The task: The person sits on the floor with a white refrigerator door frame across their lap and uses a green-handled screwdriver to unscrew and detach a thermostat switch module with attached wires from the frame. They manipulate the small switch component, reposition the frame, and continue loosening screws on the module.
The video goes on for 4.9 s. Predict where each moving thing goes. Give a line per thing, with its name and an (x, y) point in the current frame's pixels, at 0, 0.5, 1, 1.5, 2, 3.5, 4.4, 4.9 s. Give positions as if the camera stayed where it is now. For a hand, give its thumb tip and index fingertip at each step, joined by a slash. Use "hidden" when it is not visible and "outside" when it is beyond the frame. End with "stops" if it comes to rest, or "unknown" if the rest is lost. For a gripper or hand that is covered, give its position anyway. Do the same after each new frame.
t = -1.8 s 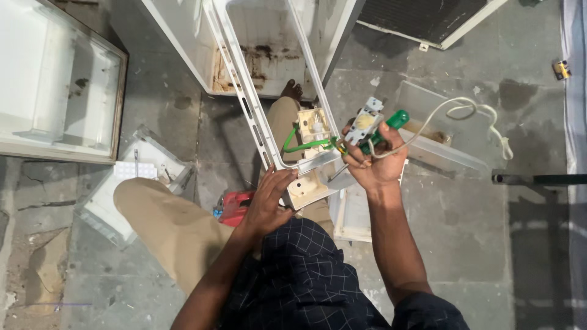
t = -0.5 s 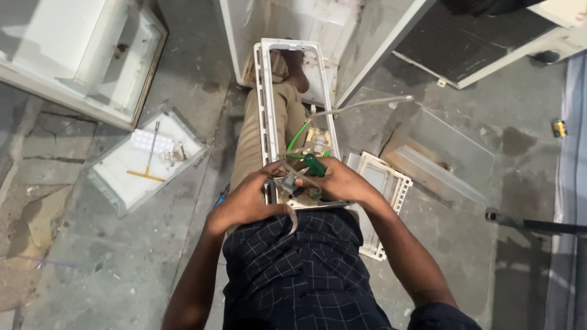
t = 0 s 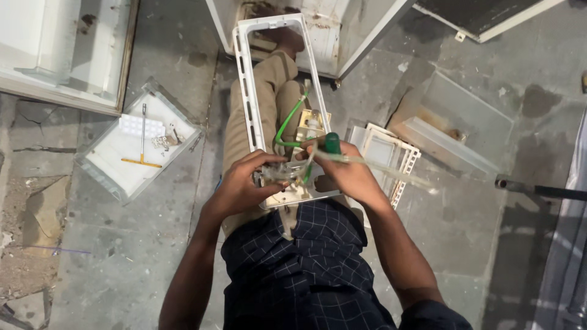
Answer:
green-handled screwdriver: (332, 147) (318, 120) (329, 129) (334, 117) (295, 97) (290, 88) (276, 89) (271, 92)
thermostat switch module with wires: (278, 172) (253, 148) (255, 136) (264, 120) (246, 75) (255, 97) (252, 92) (258, 93)
left hand: (285, 187)/(283, 162) (246, 178)/(261, 154) (249, 168)/(266, 140) (262, 117)/(265, 120) (261, 76)/(266, 72) (243, 77)/(256, 73) (246, 77)/(244, 76) (257, 88)/(262, 87)
right hand: (309, 151)/(301, 146) (303, 114)/(295, 109) (362, 106)/(330, 116) (359, 94)/(334, 106) (303, 71)/(293, 94) (290, 90)/(293, 85) (286, 98)/(288, 90) (277, 99)/(282, 87)

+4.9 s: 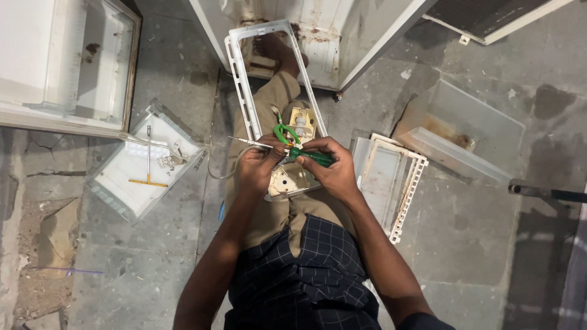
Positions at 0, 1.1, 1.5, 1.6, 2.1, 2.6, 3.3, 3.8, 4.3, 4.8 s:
green-handled screwdriver: (293, 152) (324, 142) (327, 181) (323, 181) (320, 180) (302, 176) (288, 175) (304, 175) (319, 155) (294, 169)
left hand: (279, 149)/(283, 147) (296, 154)/(283, 139) (294, 163)/(276, 125) (291, 164)/(278, 129) (288, 161)/(281, 137) (283, 157)/(273, 128) (284, 154)/(278, 126) stops
right hand: (301, 159)/(305, 146) (328, 154)/(329, 137) (330, 193)/(333, 173) (326, 191)/(327, 172) (324, 189)/(325, 171) (307, 190)/(307, 171) (285, 202)/(293, 171) (309, 193)/(306, 168) (318, 162)/(315, 150) (294, 202)/(298, 172)

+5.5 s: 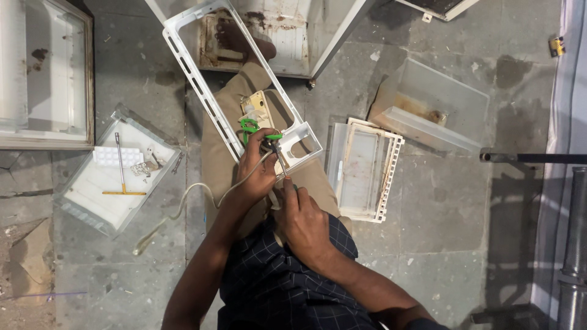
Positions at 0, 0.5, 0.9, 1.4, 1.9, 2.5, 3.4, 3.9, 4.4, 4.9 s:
green-handled screwdriver: (285, 176) (294, 171) (287, 138) (267, 123) (290, 105) (279, 115) (273, 126) (272, 129) (274, 134) (275, 135)
thermostat switch module with wires: (268, 148) (262, 143) (243, 150) (239, 146) (254, 117) (224, 105) (224, 106) (225, 112) (226, 117) (228, 119)
left hand: (276, 155)/(270, 129) (284, 151)/(263, 121) (251, 139)/(251, 107) (247, 126)/(260, 128) (270, 127)/(257, 96) (239, 97)/(218, 77) (240, 88)/(226, 86) (244, 95)/(229, 89) (243, 101)/(229, 96) (246, 106)/(231, 101)
right hand: (275, 212)/(288, 177) (297, 186)/(300, 168) (291, 149)/(289, 132) (266, 137)/(273, 118) (280, 117)/(295, 103) (279, 126)/(276, 101) (280, 139)/(268, 120) (278, 140)/(266, 122) (280, 145)/(267, 127) (281, 146)/(269, 130)

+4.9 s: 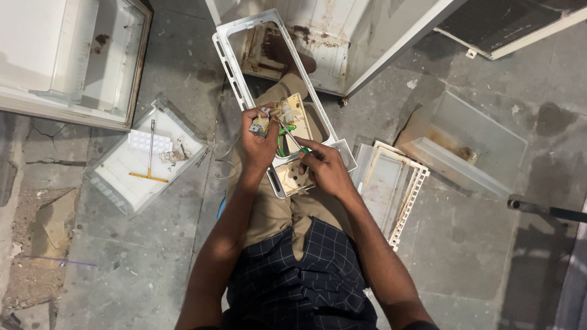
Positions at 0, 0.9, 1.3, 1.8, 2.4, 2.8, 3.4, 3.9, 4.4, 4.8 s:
green-handled screwdriver: (300, 146) (299, 152) (308, 141) (313, 142) (298, 154) (297, 157) stops
thermostat switch module with wires: (260, 124) (262, 133) (275, 152) (271, 146) (248, 126) (249, 130) (250, 131) (250, 132) (262, 133) (260, 131)
left hand: (278, 114)/(265, 107) (279, 123)/(267, 122) (292, 148)/(281, 148) (286, 142)/(275, 139) (262, 112)/(257, 99) (262, 115)/(266, 115) (263, 116)/(267, 114) (263, 117)/(266, 117) (277, 121)/(269, 117) (279, 118)/(271, 115)
right hand: (304, 157)/(295, 140) (300, 163)/(294, 144) (305, 146)/(306, 128) (307, 147)/(311, 132) (298, 163)/(299, 149) (294, 165)/(294, 146) (294, 166)/(293, 148) (293, 166)/(293, 149) (294, 169)/(295, 155) (295, 167)/(296, 154)

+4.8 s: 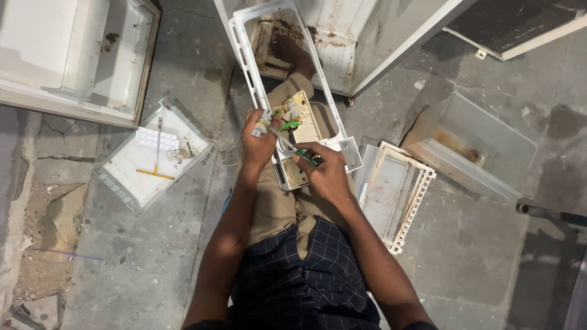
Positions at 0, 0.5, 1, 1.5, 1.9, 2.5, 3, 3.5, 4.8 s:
green-handled screwdriver: (296, 151) (304, 148) (301, 146) (297, 150) (297, 150) (297, 150) (298, 149) (306, 138) (313, 157)
thermostat switch module with wires: (261, 124) (269, 129) (251, 122) (246, 121) (247, 121) (248, 121) (251, 123) (279, 141) (288, 127)
left hand: (280, 110)/(273, 107) (287, 117)/(277, 110) (272, 107)/(271, 104) (263, 104)/(263, 102) (263, 103)/(263, 101) (263, 102)/(264, 100) (266, 106)/(266, 104) (294, 130)/(288, 124) (306, 128)/(297, 118)
right hand: (296, 159)/(297, 146) (301, 157)/(302, 145) (299, 154)/(303, 142) (297, 158)/(300, 146) (296, 156)/(300, 145) (296, 157)/(298, 146) (296, 156)/(301, 145) (305, 146)/(307, 135) (312, 166)/(318, 154)

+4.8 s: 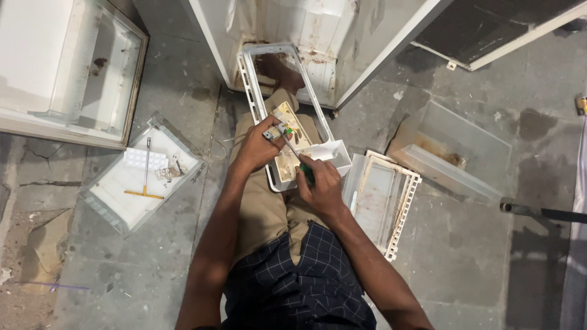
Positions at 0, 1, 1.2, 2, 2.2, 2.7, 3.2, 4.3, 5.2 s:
green-handled screwdriver: (299, 159) (342, 177) (326, 162) (329, 163) (318, 171) (313, 166) (311, 159) (308, 154) (309, 162)
thermostat switch module with wires: (274, 133) (274, 161) (266, 161) (267, 169) (266, 172) (268, 170) (262, 163) (269, 163) (270, 163)
left hand: (291, 133)/(282, 125) (297, 164)/(293, 158) (290, 163)/(286, 157) (290, 175)/(288, 171) (288, 176)/(287, 174) (288, 176)/(286, 171) (284, 162)/(282, 159) (289, 164)/(289, 160) (290, 167)/(288, 163)
right hand: (299, 168)/(303, 156) (325, 184)/(324, 182) (299, 174)/(318, 167) (309, 169)/(317, 169) (310, 171)/(311, 173) (304, 171)/(308, 167) (299, 158)/(299, 162) (300, 155)/(295, 166) (293, 163)/(296, 171)

